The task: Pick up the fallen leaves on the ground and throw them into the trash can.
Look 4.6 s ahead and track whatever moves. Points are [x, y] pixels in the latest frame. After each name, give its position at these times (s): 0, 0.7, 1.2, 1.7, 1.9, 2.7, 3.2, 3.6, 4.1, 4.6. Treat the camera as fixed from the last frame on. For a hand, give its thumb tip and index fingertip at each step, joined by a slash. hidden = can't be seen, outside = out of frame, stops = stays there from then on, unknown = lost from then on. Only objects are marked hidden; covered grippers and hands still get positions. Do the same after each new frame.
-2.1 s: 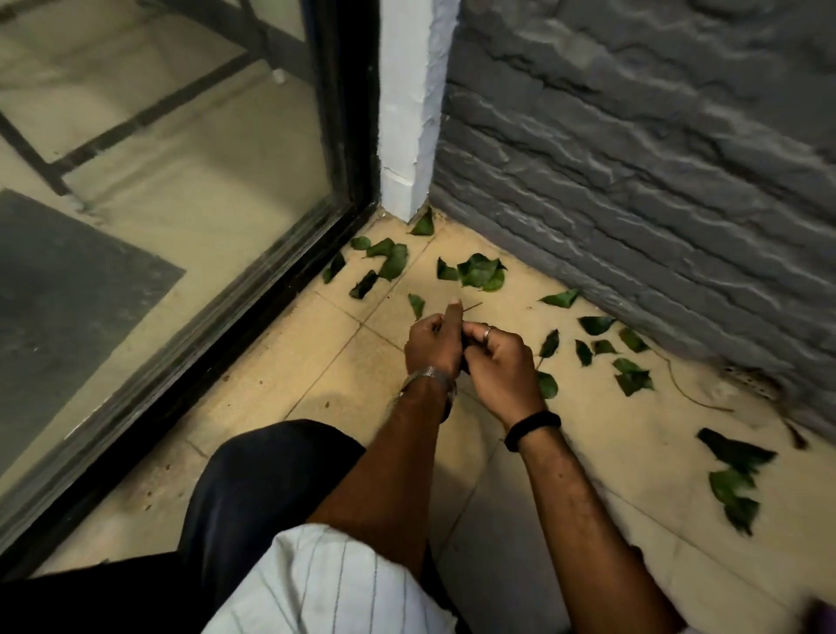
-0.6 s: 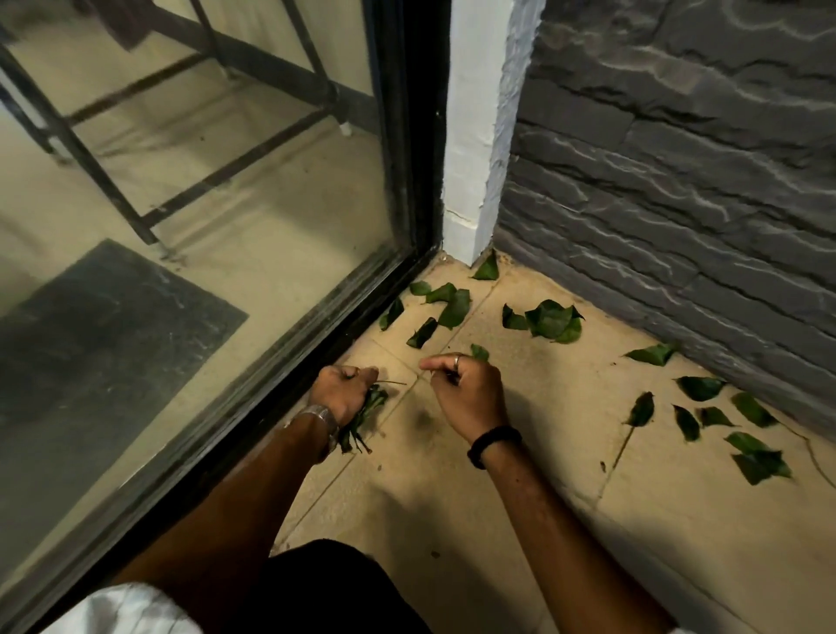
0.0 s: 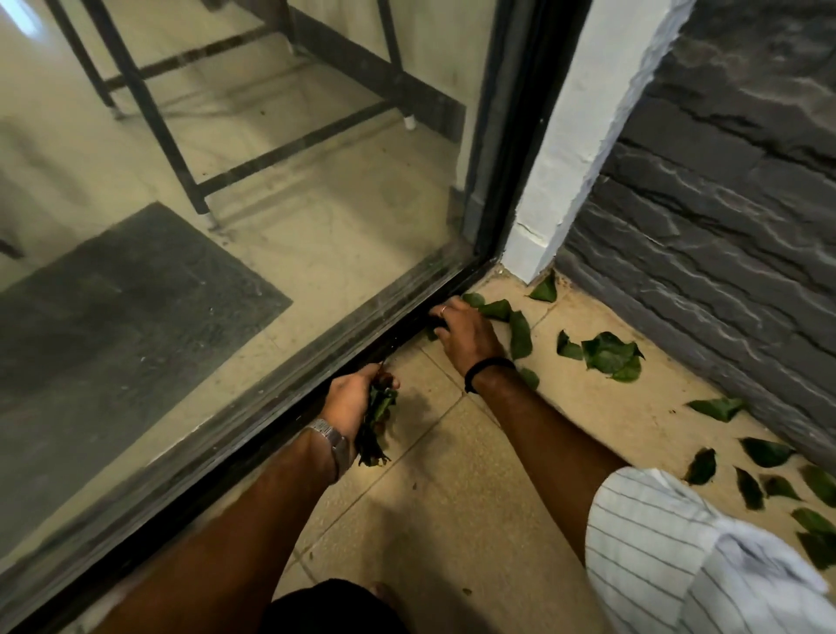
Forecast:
bunch of green leaves: [375, 421] [394, 431] [371, 456] [372, 456] [374, 457] [400, 452] [408, 447] [395, 476] [385, 433] [377, 445]
long green leaf: [520, 335] [520, 335] [520, 335] [520, 335] [520, 335] [440, 393] hidden hidden hidden hidden
left hand: [379, 365]/[395, 382] [408, 382]/[420, 399] [392, 390]/[402, 404] [396, 391]/[407, 407] [399, 392]/[408, 411] [422, 379]/[439, 421] [418, 375]/[430, 406] [434, 391]/[439, 427] [395, 359]/[397, 398] [394, 378]/[402, 413]
right hand: [441, 328]/[433, 312] [421, 420]/[418, 404] [434, 460]/[444, 413] [524, 397]/[517, 384] [534, 375]/[527, 365] [431, 414]/[434, 380] [437, 417]/[441, 379] [433, 402]/[435, 379] [389, 463]/[384, 439] [428, 427]/[430, 407]

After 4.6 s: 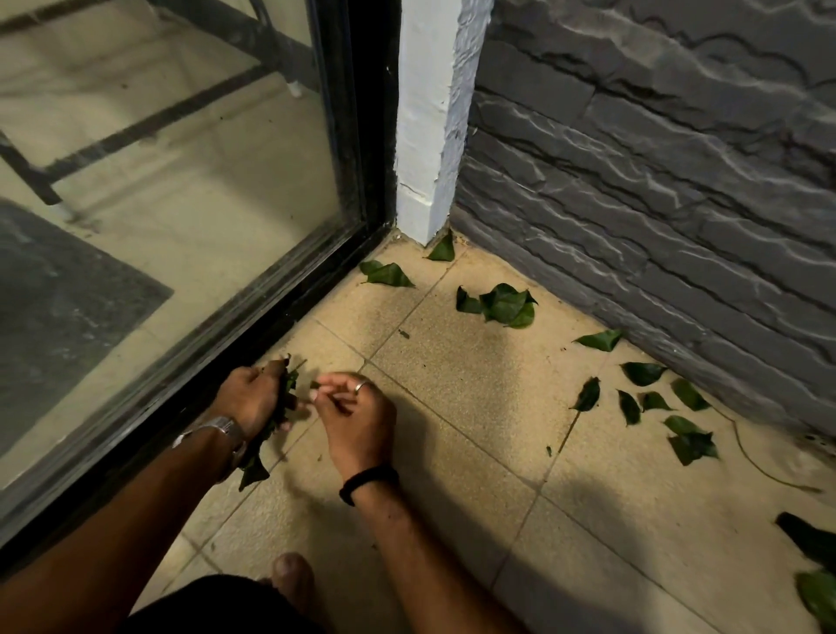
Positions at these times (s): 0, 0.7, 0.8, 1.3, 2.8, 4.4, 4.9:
bunch of green leaves: [269, 425] [271, 425] [272, 425] [273, 426] [319, 429] hidden hidden
small round leaf: [370, 267] [370, 267] [370, 267] [351, 305] hidden hidden hidden
left hand: [279, 355]/[294, 389] [277, 351]/[285, 387] [280, 351]/[286, 388] [283, 353]/[290, 391] [340, 365]/[338, 412] unknown
right hand: [320, 398]/[320, 378] [390, 290]/[384, 274] [399, 296]/[399, 289] [371, 312]/[367, 309] [406, 379]/[398, 361] unknown

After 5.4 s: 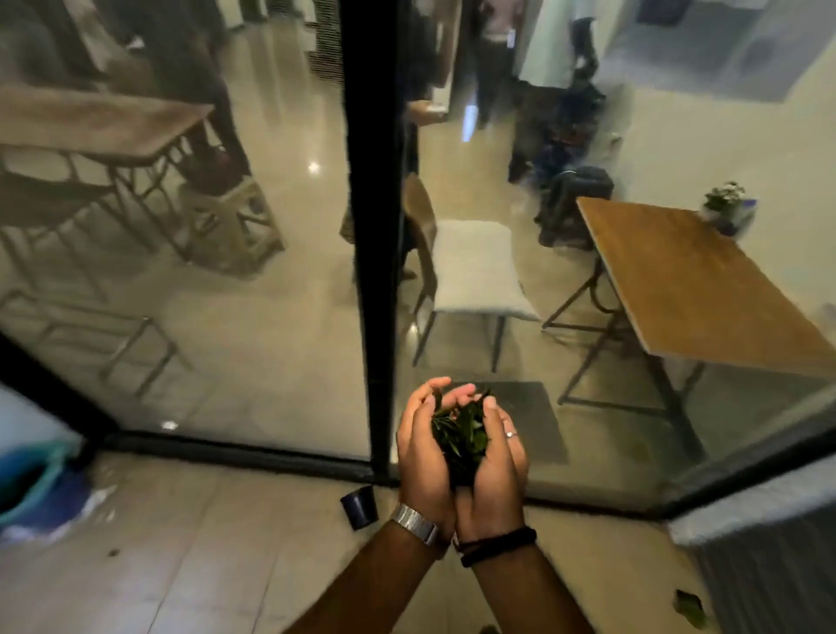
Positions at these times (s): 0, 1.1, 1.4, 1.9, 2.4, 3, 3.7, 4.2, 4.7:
bunch of green leaves: [461, 435] outside outside outside outside outside outside outside hidden
left hand: [444, 387]/[462, 376] outside outside outside outside outside outside outside outside
right hand: [483, 404]/[464, 402] outside outside outside outside outside outside outside outside

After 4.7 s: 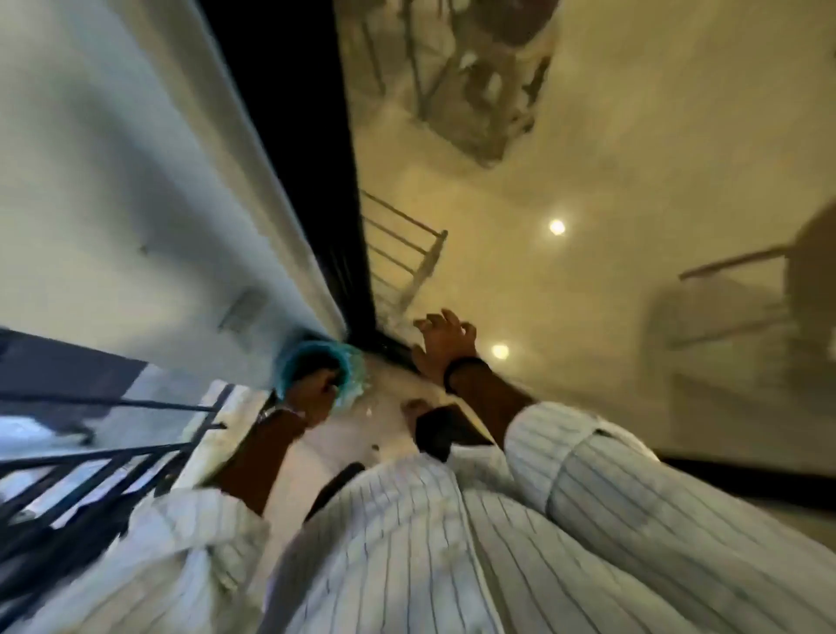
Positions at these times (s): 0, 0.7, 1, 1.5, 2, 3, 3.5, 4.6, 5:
left hand: [334, 395]/[331, 388] [585, 547]/[591, 564] outside outside outside outside outside outside outside
right hand: [416, 353]/[420, 330] outside outside outside outside outside outside outside outside

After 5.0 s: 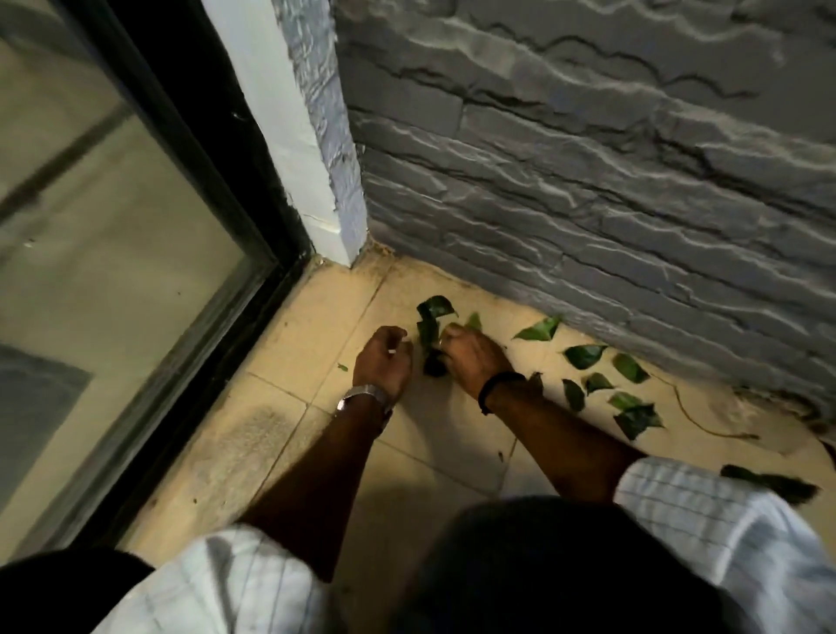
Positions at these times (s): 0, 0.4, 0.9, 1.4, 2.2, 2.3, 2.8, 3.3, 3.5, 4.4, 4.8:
small bunch of green leaves: [434, 356] [409, 387] [407, 387] [412, 409] [462, 425] [465, 429] [484, 432] [487, 438] [472, 434] [410, 421] [437, 427]
light green oval leaf: [473, 323] [473, 323] [473, 323] [473, 323] [470, 405] hidden hidden hidden hidden hidden hidden
dark broad leaf: [435, 307] [435, 307] [435, 307] [435, 307] [435, 307] [435, 307] [435, 307] [435, 307] [435, 307] [420, 342] hidden
dark oval leaf: [536, 383] [536, 383] [536, 383] [536, 383] [536, 383] [536, 383] [522, 422] [493, 422] hidden hidden hidden
left hand: [408, 341]/[411, 340] [395, 353]/[414, 363] [397, 357]/[409, 373] [392, 360]/[409, 389] [454, 376]/[469, 407] [457, 372]/[470, 409] [476, 393]/[487, 420] [479, 400]/[485, 418] [484, 395]/[489, 427] [398, 390]/[415, 392] [425, 382]/[442, 415]
right hand: [445, 354]/[438, 345] [415, 374]/[404, 367] [437, 359]/[430, 337] [415, 408]/[400, 398] [477, 417]/[469, 405] [467, 426]/[452, 417] [537, 434]/[530, 424] [508, 427]/[505, 423] [488, 437]/[479, 427] [434, 356]/[423, 347] [498, 397]/[481, 381]

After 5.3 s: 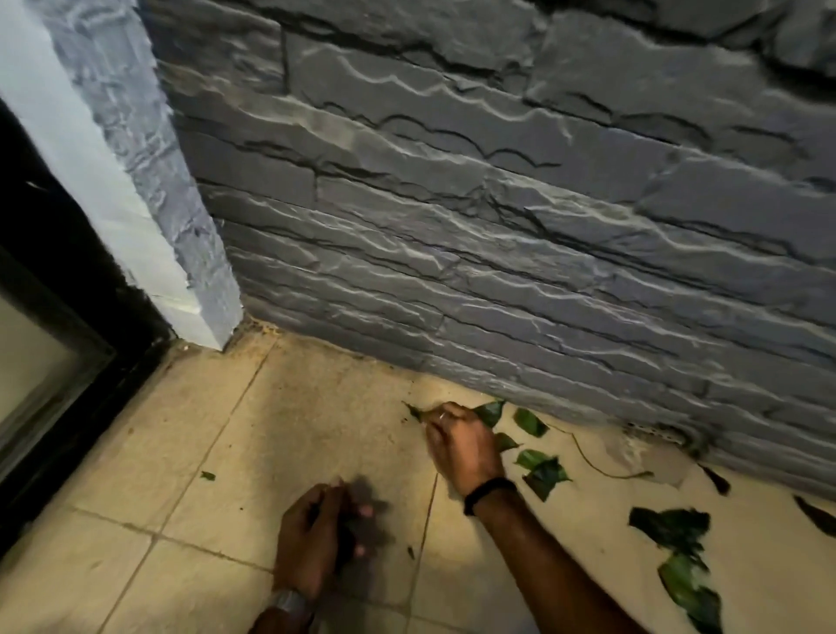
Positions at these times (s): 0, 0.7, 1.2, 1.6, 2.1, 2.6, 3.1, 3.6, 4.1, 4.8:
small bunch of green leaves: [345, 539] [354, 555] [374, 584] [363, 568] [378, 589] [349, 574] [374, 593] [378, 591] [389, 605] [470, 600]
dark glossy leaf: [489, 413] [489, 413] [489, 413] [489, 413] [489, 413] [473, 424] hidden hidden hidden hidden
left hand: [340, 479]/[365, 492] [360, 487]/[369, 527] [379, 506]/[395, 547] [363, 499]/[373, 540] [382, 510]/[396, 554] [348, 504]/[362, 549] [375, 510]/[388, 556] [389, 521]/[398, 575] [401, 515]/[408, 559] [471, 533]/[485, 546]
right hand: [433, 424]/[424, 421] [482, 487]/[478, 466] [380, 585]/[361, 549] [501, 455]/[496, 431] [402, 569]/[386, 561] [486, 433]/[474, 422] [427, 577]/[401, 551] [546, 488]/[541, 472] [427, 593]/[409, 564] [503, 588]/[492, 559]

